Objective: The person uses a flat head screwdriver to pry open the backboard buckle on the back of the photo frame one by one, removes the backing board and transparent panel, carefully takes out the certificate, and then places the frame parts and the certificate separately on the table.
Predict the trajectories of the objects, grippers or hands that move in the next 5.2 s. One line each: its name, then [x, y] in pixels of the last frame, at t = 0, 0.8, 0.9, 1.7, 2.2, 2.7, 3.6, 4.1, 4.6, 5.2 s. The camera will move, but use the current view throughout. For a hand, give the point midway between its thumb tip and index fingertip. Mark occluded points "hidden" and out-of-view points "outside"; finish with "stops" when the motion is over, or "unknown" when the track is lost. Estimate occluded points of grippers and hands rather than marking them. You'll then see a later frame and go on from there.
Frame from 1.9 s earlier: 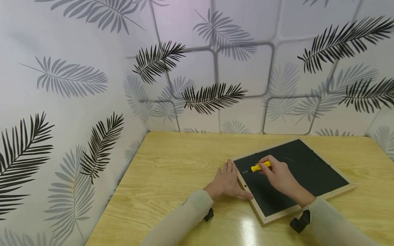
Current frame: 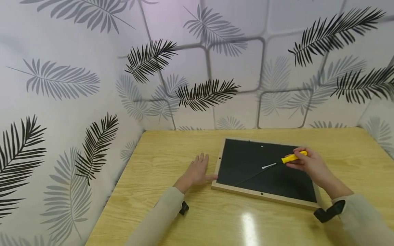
yellow-handled screwdriver: [286, 160] [287, 167] [284, 168] [271, 169] [262, 175] [259, 175] [254, 175] stops
wooden photo frame: [267, 169] [256, 170] [251, 169] [248, 169] [256, 172] [257, 171] [258, 173] stops
black backing board with stand: [267, 169] [256, 170] [251, 168] [248, 168] [256, 171] [257, 171] [258, 173] stops
left hand: [213, 161] [209, 159] [207, 156] [224, 167] [224, 163] [226, 167] [226, 167] [225, 167] [226, 171] [226, 172]
right hand: [286, 150] [286, 155] [283, 155] [270, 156] [262, 163] [260, 163] [255, 163] stops

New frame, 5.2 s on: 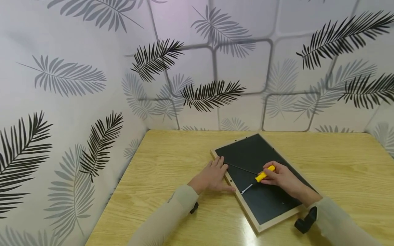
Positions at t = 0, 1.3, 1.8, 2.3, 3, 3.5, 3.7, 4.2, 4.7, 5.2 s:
yellow-handled screwdriver: [259, 178] [246, 185] [240, 189] [251, 186] [319, 156] [323, 162] [325, 163] [342, 180] [333, 196] [320, 200]
wooden photo frame: [264, 178] [264, 180] [264, 180] [264, 180] [259, 176] [252, 171] [253, 171] [250, 173] [247, 176] [247, 177]
black backing board with stand: [264, 178] [264, 179] [264, 180] [264, 179] [259, 175] [252, 170] [253, 170] [250, 173] [247, 175] [247, 177]
left hand: [229, 174] [230, 175] [230, 175] [230, 175] [227, 165] [220, 159] [219, 158] unknown
right hand: [259, 166] [256, 168] [246, 178] [252, 176] [313, 148] [315, 154] [318, 156] [329, 179] [314, 186] [298, 190]

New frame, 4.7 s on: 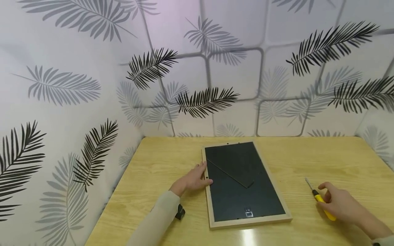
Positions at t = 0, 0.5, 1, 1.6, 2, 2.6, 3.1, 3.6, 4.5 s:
yellow-handled screwdriver: [319, 199] [305, 203] [294, 202] [283, 204] stops
wooden photo frame: [242, 181] [242, 183] [242, 185] [241, 189] [244, 190] stops
right hand: [308, 190] [293, 194] [292, 193] [271, 182] [240, 180] [241, 180] [242, 181] [242, 181] [239, 176]

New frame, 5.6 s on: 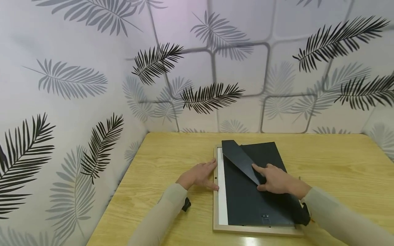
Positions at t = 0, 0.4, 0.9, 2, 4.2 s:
black backing board with stand: [259, 183] [270, 183] [274, 181] [280, 181] [342, 175]
right hand: [251, 173] [261, 174] [266, 173] [294, 164] [347, 161]

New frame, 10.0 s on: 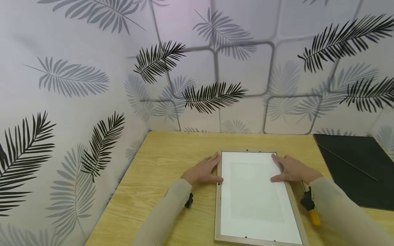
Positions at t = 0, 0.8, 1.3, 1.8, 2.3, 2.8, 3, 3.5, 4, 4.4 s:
right hand: [266, 165] [264, 158] [266, 157] [265, 154] [263, 155] [260, 157] [260, 156] [260, 155] [262, 153] [265, 145]

